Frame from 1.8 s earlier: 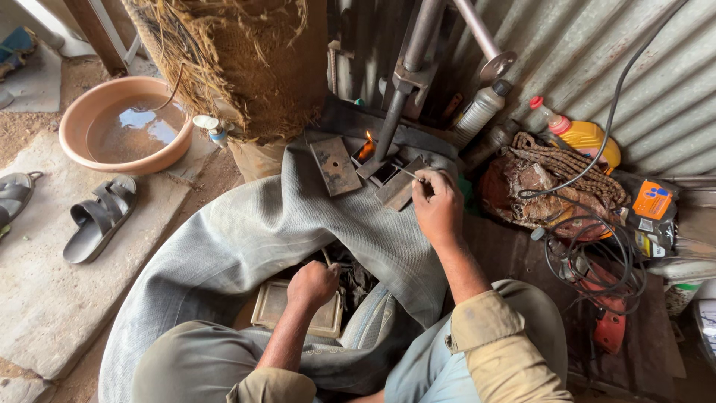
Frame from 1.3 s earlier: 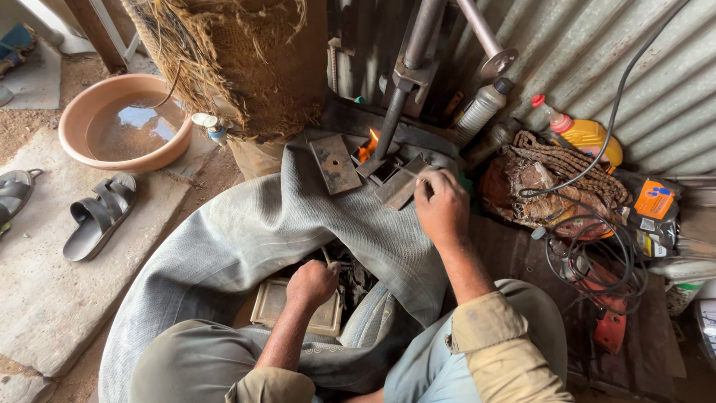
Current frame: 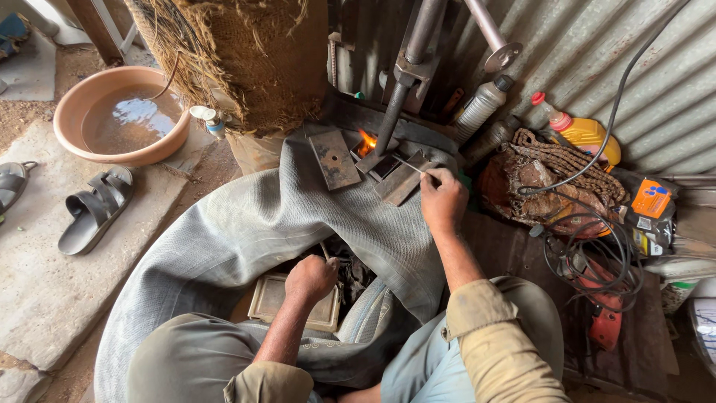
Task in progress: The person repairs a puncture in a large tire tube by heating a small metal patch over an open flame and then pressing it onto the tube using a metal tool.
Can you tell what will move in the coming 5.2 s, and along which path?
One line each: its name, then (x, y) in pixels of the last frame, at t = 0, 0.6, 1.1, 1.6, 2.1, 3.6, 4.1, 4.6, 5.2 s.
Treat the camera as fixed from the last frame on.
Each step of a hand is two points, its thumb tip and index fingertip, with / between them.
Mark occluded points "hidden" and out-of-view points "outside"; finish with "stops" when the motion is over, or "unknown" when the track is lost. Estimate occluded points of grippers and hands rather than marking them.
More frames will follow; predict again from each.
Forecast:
thin metal rod: (409, 166) (413, 169) (407, 172) (404, 166) (407, 168) (494, 7) hidden hidden hidden
short metal valve stem: (326, 252) (327, 251) (327, 252) (327, 252) (325, 252) (336, 248) stops
left hand: (335, 260)/(323, 278) (336, 259)/(324, 279) (337, 259)/(324, 281) (337, 259)/(325, 276) (338, 260)/(323, 273) (345, 253)/(333, 272) (350, 245)/(347, 272) (348, 246)/(346, 270) (353, 247)/(356, 266)
right hand: (422, 174)/(425, 174) (429, 174)/(431, 172) (417, 174)/(421, 171) (412, 177)/(416, 174) (429, 175)/(432, 172) outside (501, 53)/(496, 47) (351, 280)/(360, 268) (353, 275)/(356, 271)

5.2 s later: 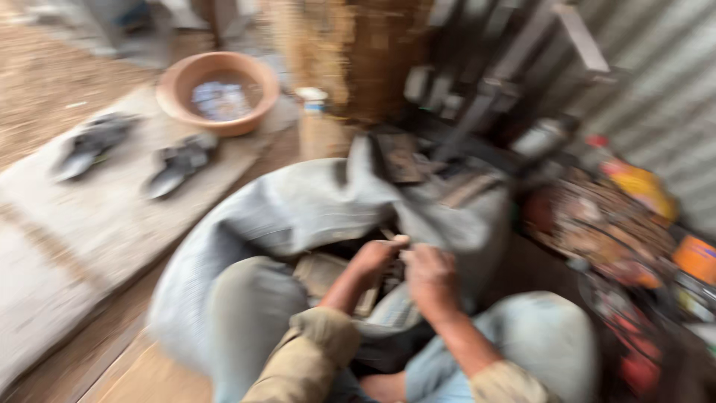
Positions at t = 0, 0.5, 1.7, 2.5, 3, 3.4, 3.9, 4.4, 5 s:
short metal valve stem: (389, 236) (385, 233) (390, 228) (387, 219) (386, 196) (389, 197) (393, 209) (394, 218) (386, 230)
left hand: (406, 238)/(404, 256) (400, 232)/(403, 251) (401, 231)/(400, 250) (397, 224)/(393, 245) (388, 207)/(387, 226) (385, 204)/(387, 222) (397, 217)/(392, 236) (395, 223)/(394, 240) (377, 220)/(377, 229)
right hand: (409, 258)/(413, 255) (398, 253)/(410, 252) (401, 262)/(414, 256) (391, 275)/(388, 276) (381, 254)/(381, 256) (379, 258)/(381, 257) (372, 265)/(377, 254) (350, 298)/(353, 290) (390, 279)/(389, 272)

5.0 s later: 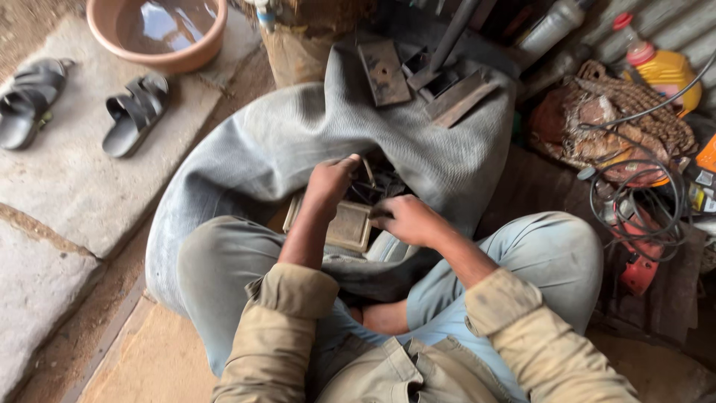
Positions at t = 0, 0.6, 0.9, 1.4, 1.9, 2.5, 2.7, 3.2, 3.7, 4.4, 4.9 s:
small metal valve pin: hidden hidden hidden (414, 195) (390, 200) (392, 187) (387, 189) (394, 164) (387, 160) (378, 154) (381, 155)
left hand: (353, 157)/(355, 167) (363, 165)/(390, 174) (364, 174)/(387, 178) (367, 193)/(379, 175) (366, 193)/(355, 155) (351, 194)/(358, 179) (377, 184)/(381, 177) (392, 162)/(398, 157) (388, 158)/(393, 150) (375, 156)/(382, 146) (378, 156)/(382, 148)
right hand: (374, 222)/(373, 214) (372, 198)/(377, 185) (372, 203)/(381, 190) (414, 181)/(405, 182) (372, 203)/(369, 193) (403, 181)/(403, 180) (406, 183)/(409, 181) (396, 160)/(397, 157) (386, 160)/(392, 160) (407, 148)/(404, 145) (404, 146)/(402, 138)

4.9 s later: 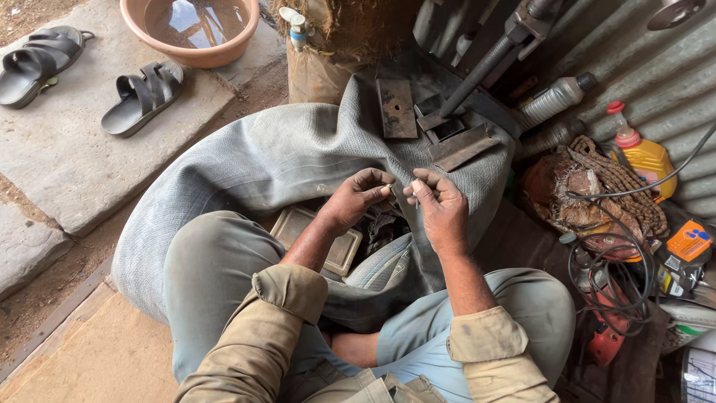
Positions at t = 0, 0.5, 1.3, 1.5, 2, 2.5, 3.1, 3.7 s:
left hand: (389, 187)/(393, 181) (390, 188)/(394, 184) (391, 192)/(397, 190) (392, 196)/(398, 194) stops
right hand: (416, 182)/(414, 175) (409, 183)/(408, 175) (397, 192)/(407, 196) (395, 189)/(410, 201) (397, 190)/(412, 207) stops

